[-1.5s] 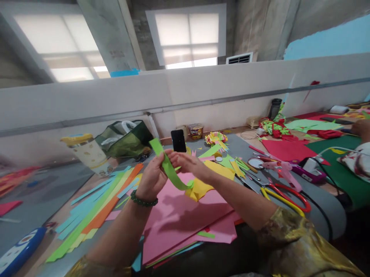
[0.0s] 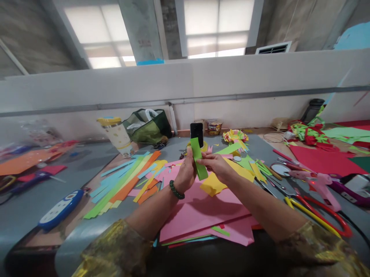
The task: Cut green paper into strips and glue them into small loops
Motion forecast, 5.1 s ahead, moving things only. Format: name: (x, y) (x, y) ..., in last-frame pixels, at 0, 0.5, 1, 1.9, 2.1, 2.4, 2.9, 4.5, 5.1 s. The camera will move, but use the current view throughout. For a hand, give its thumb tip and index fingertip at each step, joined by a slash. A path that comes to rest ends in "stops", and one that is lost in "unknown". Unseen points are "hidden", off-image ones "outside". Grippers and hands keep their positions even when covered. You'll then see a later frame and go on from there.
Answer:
green paper strip: (198, 158) (199, 159) (199, 159) (207, 169) (209, 165) (214, 156) (212, 148) (194, 176) (202, 177)
left hand: (199, 147)/(205, 158) (203, 151)/(205, 156) (202, 150)/(205, 155) (214, 159)/(216, 168) (218, 164)/(216, 172) (218, 166)/(218, 175) (207, 153)/(201, 159) (210, 163)/(206, 167) (215, 164)/(211, 175)
right hand: (194, 163)/(198, 162) (195, 163)/(197, 162) (195, 162)/(195, 162) (209, 146)/(202, 146) (213, 143)/(207, 142) (221, 137)/(216, 136) (225, 133)/(226, 129) unknown

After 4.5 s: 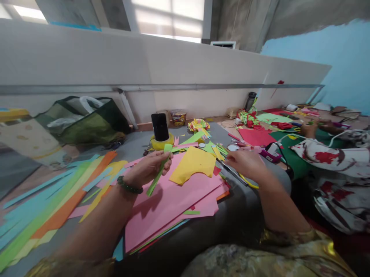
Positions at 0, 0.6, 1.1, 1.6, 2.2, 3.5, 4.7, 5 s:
green paper strip: (160, 171) (168, 170) (166, 177) (166, 177) (168, 178) (169, 169) (172, 155) (172, 154)
thin metal knife: hidden (215, 162) (206, 169) (205, 168) (204, 168) hidden hidden hidden
left hand: (176, 153)/(172, 159) (180, 153)/(178, 165) (180, 156)/(180, 168) (180, 156)/(181, 167) (183, 159)/(182, 168) (167, 151)/(171, 153) (177, 148)/(182, 154) (177, 148)/(182, 155)

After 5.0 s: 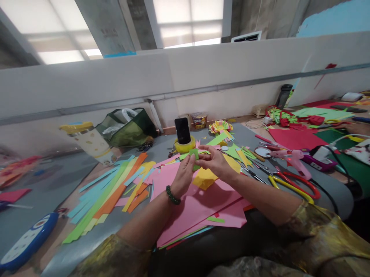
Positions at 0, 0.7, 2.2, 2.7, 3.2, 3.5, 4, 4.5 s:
green paper strip: (195, 158) (195, 158) (191, 158) (196, 160) (205, 166) (205, 167) (195, 164) (147, 153)
thin metal knife: hidden hidden (263, 168) (226, 171) (225, 170) (229, 170) hidden hidden
left hand: (200, 151)/(205, 158) (193, 151)/(195, 146) (192, 152)/(196, 158) (198, 152)/(200, 162) (208, 162)/(208, 170) (207, 162)/(207, 172) (204, 160)/(199, 169) (152, 152)/(149, 156)
right hand: (194, 163)/(198, 149) (197, 164)/(200, 166) (271, 169)/(268, 172) (236, 181)/(230, 183) (229, 176)/(224, 178) (240, 172)/(232, 173) unknown

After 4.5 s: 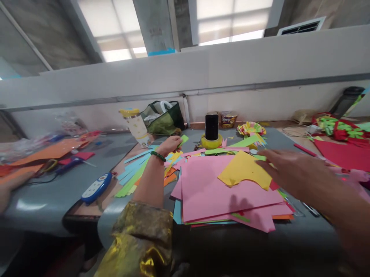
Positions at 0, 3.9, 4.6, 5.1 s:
green paper strip: (182, 141) (178, 161) stops
green paper strip: hidden hidden (155, 142) (149, 121)
left hand: (184, 141)/(181, 144) (156, 150)/(152, 147) (156, 147)/(152, 146) (149, 132)/(152, 133)
right hand: (258, 161)/(255, 158) (212, 174)/(209, 175) (213, 174)/(209, 175) (210, 175)/(207, 174)

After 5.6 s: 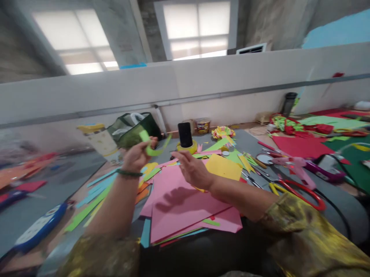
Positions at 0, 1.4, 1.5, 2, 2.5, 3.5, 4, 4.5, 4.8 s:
green paper strip: (151, 149) (183, 151) (184, 152) (182, 153) (188, 158) (189, 163) stops
left hand: (152, 144)/(153, 134) (190, 151)/(191, 152) (187, 150)/(190, 151) (186, 149)/(187, 152) (192, 154)/(192, 158) (194, 152)/(197, 159) (197, 152)/(201, 159) (195, 152)/(195, 160) (195, 152)/(195, 159)
right hand: (182, 165)/(170, 154) (179, 157)/(189, 165) (178, 158)/(189, 166) (178, 159)/(190, 167) (187, 146)/(192, 151) (182, 152)/(194, 157) (183, 155)/(191, 156) stops

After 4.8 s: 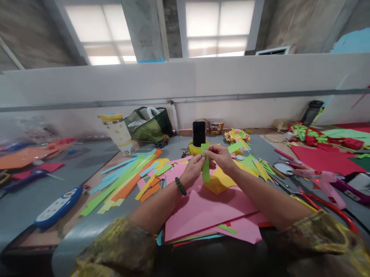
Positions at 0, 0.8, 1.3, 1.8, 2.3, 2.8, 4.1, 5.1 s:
green paper strip: (205, 162) (207, 162) (197, 154) (187, 148) (188, 151) (191, 152) (212, 167) (212, 166)
left hand: (212, 153)/(211, 160) (214, 154)/(212, 161) (199, 144)/(201, 148) (184, 142)/(188, 141) (183, 145)/(187, 138) (185, 144)/(189, 139) (219, 163)/(218, 170) (219, 164)/(217, 168)
right hand: (201, 152)/(208, 155) (202, 150)/(208, 155) (195, 158)/(197, 157) (195, 162)/(199, 165) (193, 167)/(201, 169) (197, 156)/(199, 155) (297, 185)/(291, 187) (263, 186)/(267, 207)

